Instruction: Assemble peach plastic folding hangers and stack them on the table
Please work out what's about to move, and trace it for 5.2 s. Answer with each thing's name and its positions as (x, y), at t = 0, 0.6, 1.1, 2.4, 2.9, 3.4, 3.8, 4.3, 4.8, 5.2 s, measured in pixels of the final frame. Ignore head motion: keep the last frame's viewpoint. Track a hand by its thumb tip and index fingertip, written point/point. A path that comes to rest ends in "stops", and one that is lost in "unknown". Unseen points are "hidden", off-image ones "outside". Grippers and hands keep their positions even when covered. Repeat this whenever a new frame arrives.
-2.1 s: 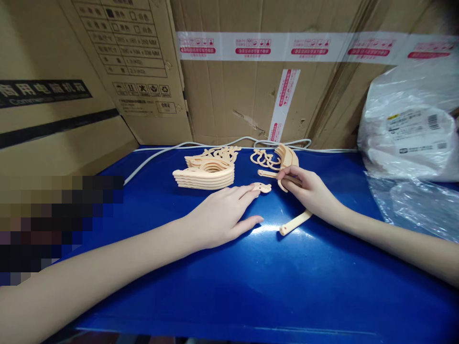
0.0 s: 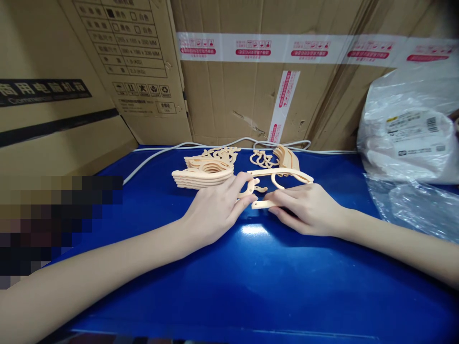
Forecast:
small peach plastic hanger clip: (251, 186) (251, 196) (250, 199) (249, 203) (250, 201) (250, 198) (250, 199) (250, 201) stops
left hand: (252, 195)/(250, 184) (249, 197)/(244, 208) (255, 208)/(242, 203) (254, 207)/(237, 204) (254, 206)/(242, 211) (251, 195)/(239, 212) (256, 210)/(243, 212) (251, 209)/(240, 205) stops
right hand: (272, 209)/(267, 206) (270, 209)/(262, 205) (271, 210)/(263, 203) (270, 210)/(265, 207) (270, 210)/(263, 204) (272, 211)/(266, 202) (271, 209)/(263, 198) (271, 211)/(266, 205) (271, 211)/(266, 208) (271, 211)/(268, 210)

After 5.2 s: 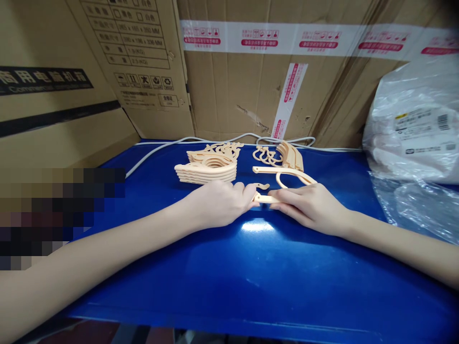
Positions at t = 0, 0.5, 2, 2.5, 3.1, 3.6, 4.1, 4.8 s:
right hand: (276, 206)/(272, 205) (275, 206)/(273, 204) (276, 210)/(268, 203) (275, 210)/(269, 205) (274, 210)/(269, 206) (274, 211)/(268, 206) (276, 203)/(271, 195) (284, 177)/(279, 183)

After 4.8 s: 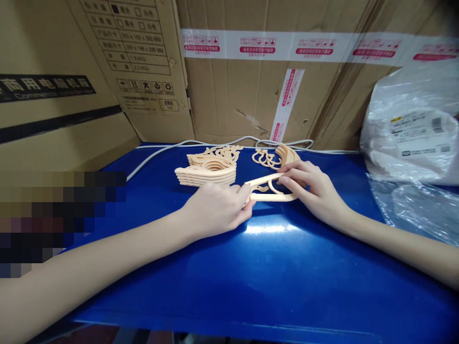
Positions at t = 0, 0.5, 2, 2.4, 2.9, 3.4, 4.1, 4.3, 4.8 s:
peach plastic folding hanger: (280, 186) (283, 192) (283, 196) (283, 197) (283, 196) (276, 197) (277, 202) (279, 204) (280, 220)
small peach plastic hanger clip: (252, 207) (254, 212) (266, 201) (273, 205) hidden hidden hidden hidden hidden
left hand: (252, 199)/(238, 200) (257, 218)/(245, 216) (265, 234)/(256, 218) (263, 228)/(260, 221) (260, 226)/(265, 224) (257, 214)/(267, 208) (257, 213)/(266, 209) (260, 219)/(270, 216) (261, 230)/(268, 230)
right hand: (283, 180)/(278, 185) (278, 183)/(273, 187) (283, 180)/(273, 179) (283, 181)/(273, 179) (283, 183)/(272, 180) (284, 188)/(268, 191) (284, 198)/(270, 203) (282, 200)/(270, 206) (281, 193)/(265, 193)

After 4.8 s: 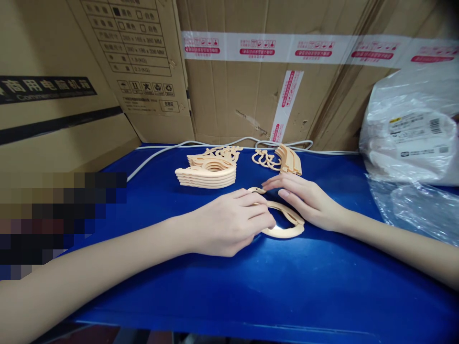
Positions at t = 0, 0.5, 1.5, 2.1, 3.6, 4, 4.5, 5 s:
peach plastic folding hanger: (280, 220) (282, 231) (260, 241) (237, 204) (242, 199) stops
small peach plastic hanger clip: hidden hidden (255, 211) (240, 204) hidden hidden hidden hidden
small peach plastic hanger clip: (257, 189) (261, 194) (296, 179) (282, 203) (277, 186) (277, 189) (281, 192) (282, 196)
left hand: (260, 230)/(268, 230) (256, 236)/(276, 237) (257, 226)/(245, 216) (233, 191)/(232, 197) (262, 207)/(260, 208) (263, 202)/(261, 205) (263, 202)/(262, 204) (263, 206)/(271, 200)
right hand: (280, 194)/(265, 193) (271, 197)/(267, 194) (296, 170)/(285, 168) (273, 209)/(270, 209) (280, 189)/(275, 191) (281, 193)/(275, 196) (277, 201)/(271, 198) (280, 200)/(269, 200)

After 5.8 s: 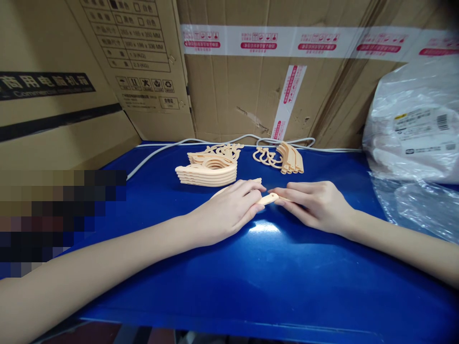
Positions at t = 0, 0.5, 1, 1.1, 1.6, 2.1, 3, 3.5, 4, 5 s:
peach plastic folding hanger: (242, 198) (242, 199) (241, 199) (241, 199) (243, 201) (249, 204) (261, 216) (259, 215) (255, 212) (254, 206)
small peach plastic hanger clip: (280, 198) (281, 200) (286, 203) (287, 203) (287, 206) (288, 211) (309, 221) (273, 221) hidden hidden
left hand: (262, 207)/(269, 205) (263, 208)/(269, 209) (262, 209)/(266, 209) (263, 209)/(267, 209) (263, 212)/(271, 209) (264, 215)/(265, 215) (260, 206)/(266, 198) stops
right hand: (280, 203)/(270, 196) (279, 204)/(270, 198) (278, 205)/(268, 196) (278, 205)/(268, 197) (278, 209)/(268, 198) (278, 211)/(273, 207) (297, 251)/(278, 214) (282, 242)/(274, 221) (280, 227)/(270, 223) (274, 216)/(269, 210)

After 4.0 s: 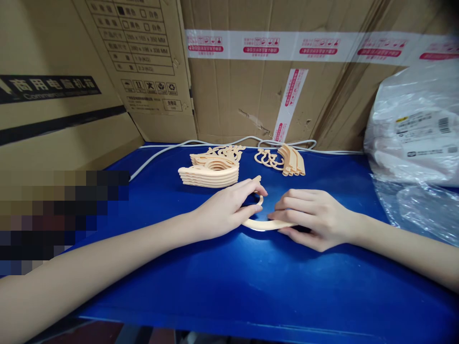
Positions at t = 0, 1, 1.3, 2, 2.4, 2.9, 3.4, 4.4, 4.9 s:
peach plastic folding hanger: (258, 213) (257, 207) (259, 207) (275, 204) (278, 213) (271, 190) (270, 193) (218, 146) (213, 159)
small peach plastic hanger clip: hidden hidden (254, 194) (258, 201) (256, 216) (255, 200) (255, 203) (201, 154) hidden
small peach plastic hanger clip: hidden hidden hidden (273, 188) (258, 201) hidden hidden hidden hidden
left hand: (261, 207)/(268, 199) (260, 210)/(270, 198) (249, 196)/(265, 194) (255, 202)/(270, 200) (272, 238)/(272, 193) (270, 218)/(264, 173) (269, 223)/(269, 177) (216, 160)/(217, 114) (204, 172)/(214, 142)
right hand: (283, 229)/(272, 224) (276, 217)/(271, 211) (281, 207)/(274, 204) (281, 191)/(274, 187) (283, 195)/(276, 195) (286, 185)/(285, 197) (287, 185)/(285, 197) (276, 206)/(264, 198) (276, 207)/(262, 202)

